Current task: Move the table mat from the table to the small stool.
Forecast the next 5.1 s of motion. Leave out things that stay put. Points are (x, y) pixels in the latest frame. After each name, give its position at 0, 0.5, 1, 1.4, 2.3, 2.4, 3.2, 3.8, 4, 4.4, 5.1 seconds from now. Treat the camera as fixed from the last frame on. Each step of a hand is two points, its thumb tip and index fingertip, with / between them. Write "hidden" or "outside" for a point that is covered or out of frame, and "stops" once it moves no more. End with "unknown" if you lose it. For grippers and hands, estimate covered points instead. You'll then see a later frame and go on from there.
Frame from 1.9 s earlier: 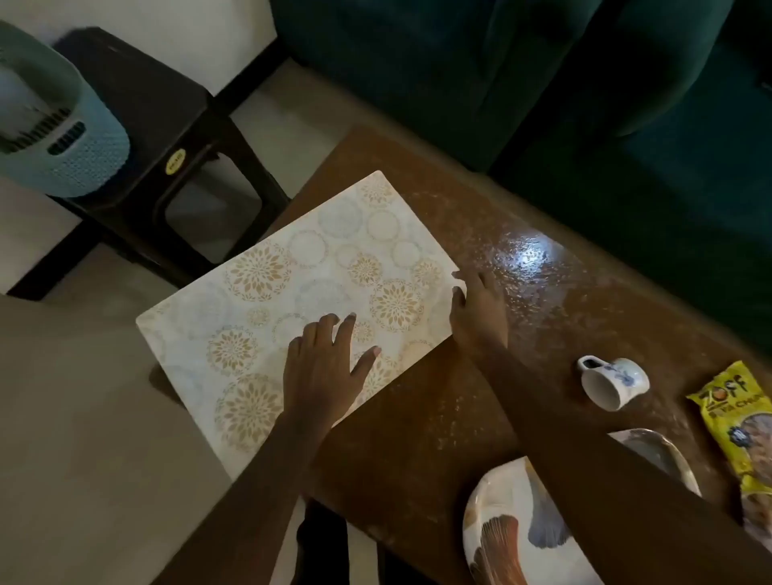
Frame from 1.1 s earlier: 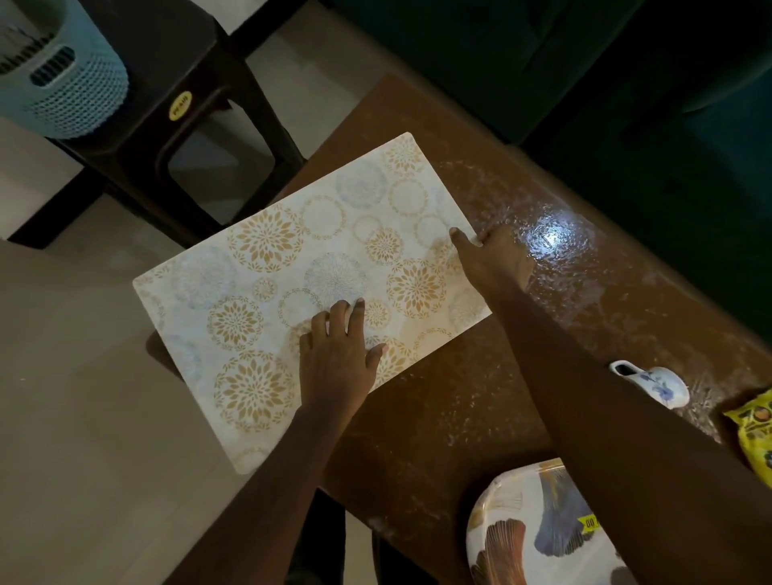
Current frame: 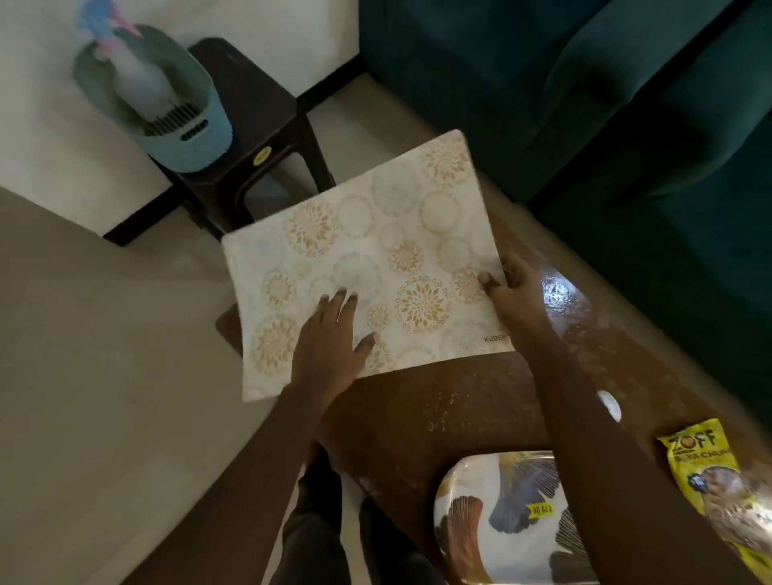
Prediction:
white floral table mat: (365, 268) (351, 165) (234, 48) outside outside (301, 15) (300, 99) (287, 111) (287, 118) (291, 100) (291, 100)
left hand: (376, 329)/(350, 289) (274, 270)/(248, 213) (16, 110)/(20, 42) outside outside outside (206, 69)/(236, 46) (191, 83)/(220, 63) (188, 83)/(220, 66) (206, 23)/(224, 20) outside
right hand: (482, 272)/(482, 258) (470, 270)/(480, 264) (272, 182)/(280, 171) (247, 54)/(251, 43) (295, 13)/(313, 19) (302, 34)/(319, 42) (303, 102)/(320, 117) (293, 111)/(313, 132) (305, 133)/(323, 148) (287, 72)/(322, 86) outside

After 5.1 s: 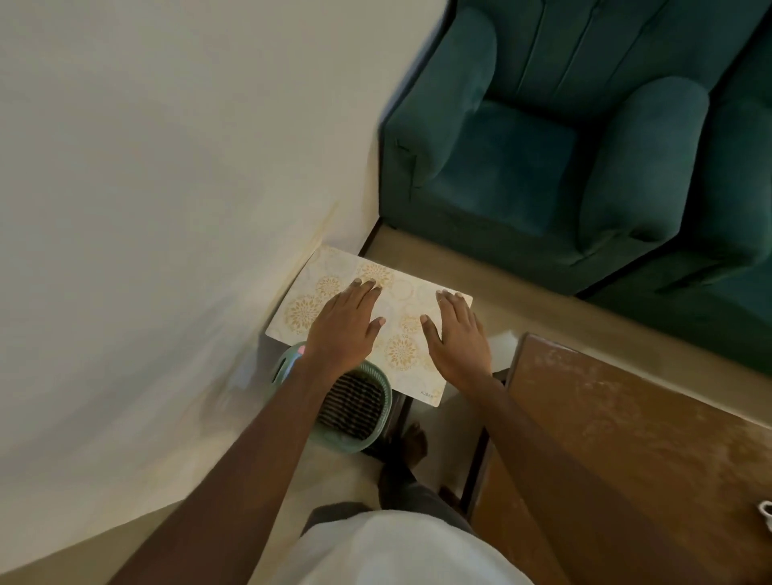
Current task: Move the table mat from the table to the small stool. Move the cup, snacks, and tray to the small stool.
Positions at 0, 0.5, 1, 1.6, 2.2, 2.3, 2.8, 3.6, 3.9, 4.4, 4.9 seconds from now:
white cup with blue print: (766, 515) (766, 515) (766, 515) (766, 515) (766, 515) (766, 515) (766, 515) outside (769, 511) outside outside
left hand: (381, 315)/(376, 283) (420, 412)/(419, 374) outside/(578, 528) outside outside outside outside outside outside outside outside
right hand: (426, 315)/(441, 292) (464, 427)/(485, 389) outside/(659, 568) outside outside outside outside outside outside outside outside

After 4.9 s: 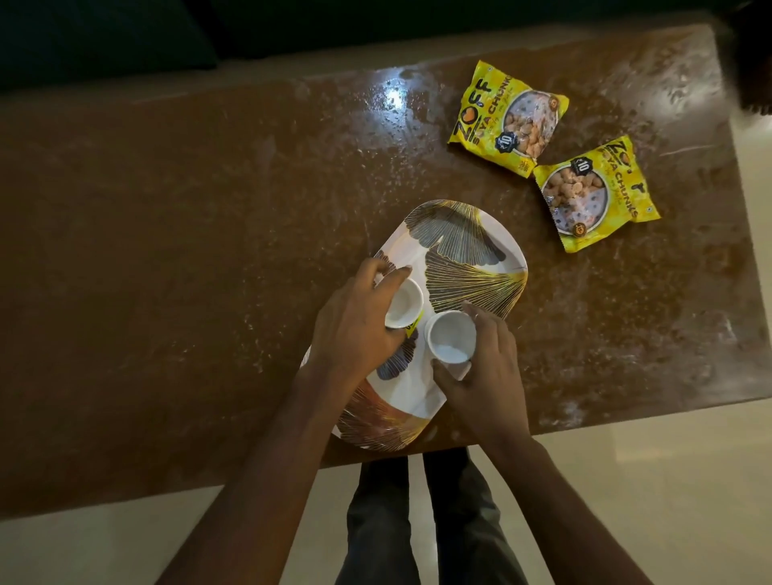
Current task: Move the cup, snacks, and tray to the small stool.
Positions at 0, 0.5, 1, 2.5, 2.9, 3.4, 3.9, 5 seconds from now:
white cup with blue print: (402, 303) (395, 303) (398, 303) (398, 303) (398, 303) (398, 303) (398, 303) (373, 321)
white cup with blue print: (452, 337) (450, 335) (451, 335) (451, 335) (451, 335) (451, 335) (451, 335) (464, 394)
yellow soya chunks packet: (510, 119) (510, 119) (510, 119) (475, 124) (387, 216) (355, 373) (373, 361) (337, 419)
yellow soya chunks packet: (595, 193) (595, 193) (595, 193) (591, 191) (519, 215) (459, 256) (441, 265) (485, 273)
leaf-patterned serving tray: (419, 326) (419, 326) (419, 326) (419, 326) (419, 326) (419, 326) (419, 326) (411, 374)
left hand: (411, 326)/(404, 262) (402, 334)/(386, 270) (431, 277)/(396, 241) (479, 129)/(470, 139) (377, 235)/(358, 231) (337, 396)/(329, 388) (367, 387)/(320, 380) (313, 472)/(220, 470)
right hand: (431, 365)/(462, 311) (442, 360)/(463, 312) (491, 353)/(502, 300) (636, 186)/(648, 163) (558, 199)/(557, 169) (485, 239)/(468, 207) (452, 286)/(435, 241) (487, 260)/(495, 172)

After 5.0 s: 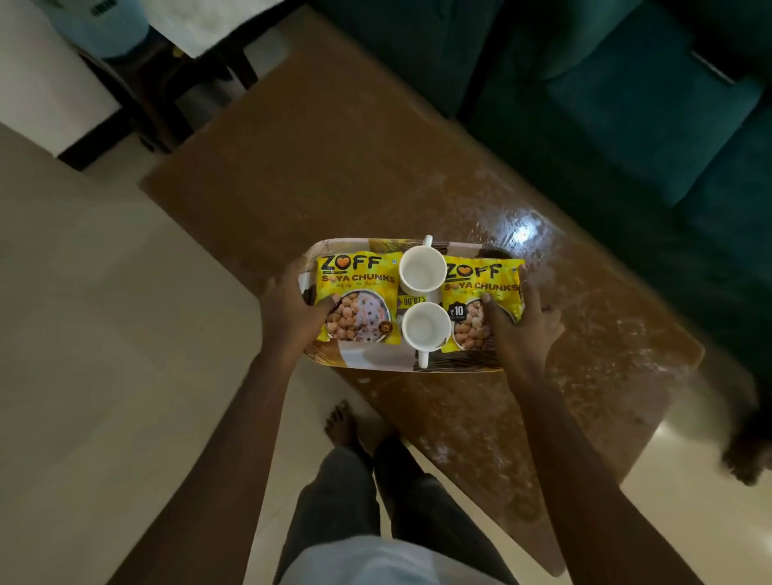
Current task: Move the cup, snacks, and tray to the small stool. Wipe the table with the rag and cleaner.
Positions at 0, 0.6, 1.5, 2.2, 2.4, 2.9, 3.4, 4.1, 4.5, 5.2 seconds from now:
white cup with blue print: (422, 269) (284, 186) outside outside outside outside outside outside outside outside
white cup with blue print: (426, 327) (285, 256) outside outside outside outside outside outside outside outside
yellow soya chunks packet: (358, 297) (222, 235) (40, 17) outside outside outside outside outside outside outside
yellow soya chunks packet: (480, 299) (348, 217) outside outside outside outside outside outside outside outside
leaf-patterned serving tray: (413, 304) (286, 239) (88, 24) outside outside outside outside outside (179, 0) outside
left hand: (336, 297)/(305, 259) (195, 233)/(159, 191) outside outside outside outside outside outside outside outside
right hand: (486, 293)/(522, 270) (366, 206)/(410, 183) outside outside outside outside outside outside outside outside

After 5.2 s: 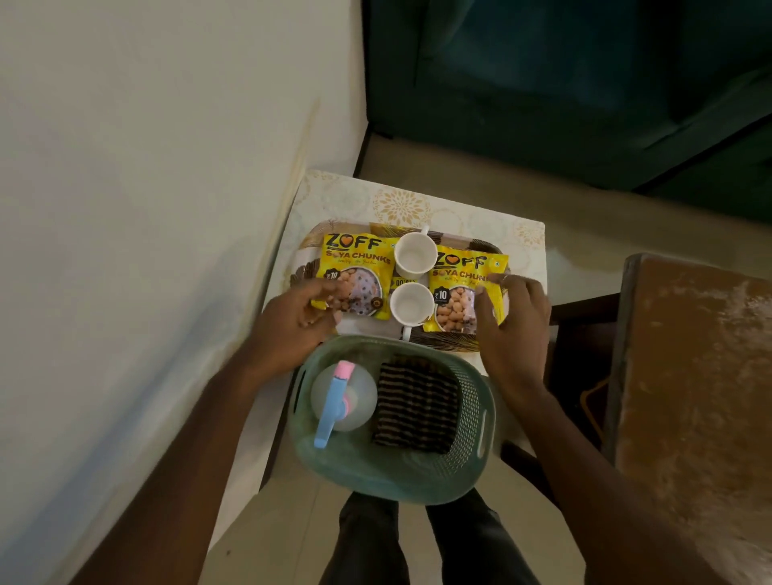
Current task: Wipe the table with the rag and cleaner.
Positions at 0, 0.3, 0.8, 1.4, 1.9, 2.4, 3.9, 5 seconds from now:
spray bottle with blue and pink head: (341, 397) (341, 397) (345, 405) (347, 417) (404, 467) outside outside outside
dark striped rag: (416, 404) (416, 404) (412, 402) (451, 427) (574, 444) (706, 576) outside outside
left hand: (340, 315)/(348, 285) (325, 415)/(349, 354) (352, 429)/(346, 368) (368, 438)/(339, 389) (479, 531)/(380, 414) outside outside outside
right hand: (482, 292)/(490, 278) (422, 386)/(414, 376) (394, 457)/(403, 397) (471, 411)/(456, 398) (644, 485)/(533, 386) outside outside outside

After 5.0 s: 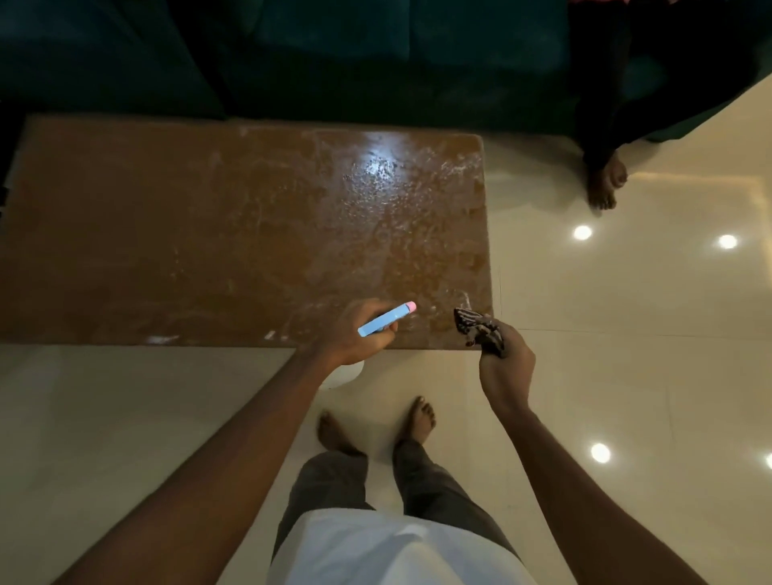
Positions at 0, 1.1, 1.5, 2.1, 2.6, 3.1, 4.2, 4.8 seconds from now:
spray bottle with blue and pink head: (359, 346) (380, 288) (383, 289) (389, 289) (385, 294) (385, 293) (385, 273) (375, 262)
dark striped rag: (478, 329) (442, 321) (460, 288) (458, 296) (443, 295) (451, 301) (478, 299) (446, 270)
left hand: (393, 328)/(394, 327) (392, 263)/(395, 262) unknown
right hand: (492, 356)/(481, 321) (424, 351)/(422, 319) (433, 301)/(440, 274) (435, 304)/(444, 277) (420, 304)/(425, 276) (433, 310)/(437, 283) (465, 313)/(466, 286) (434, 285)/(428, 259)

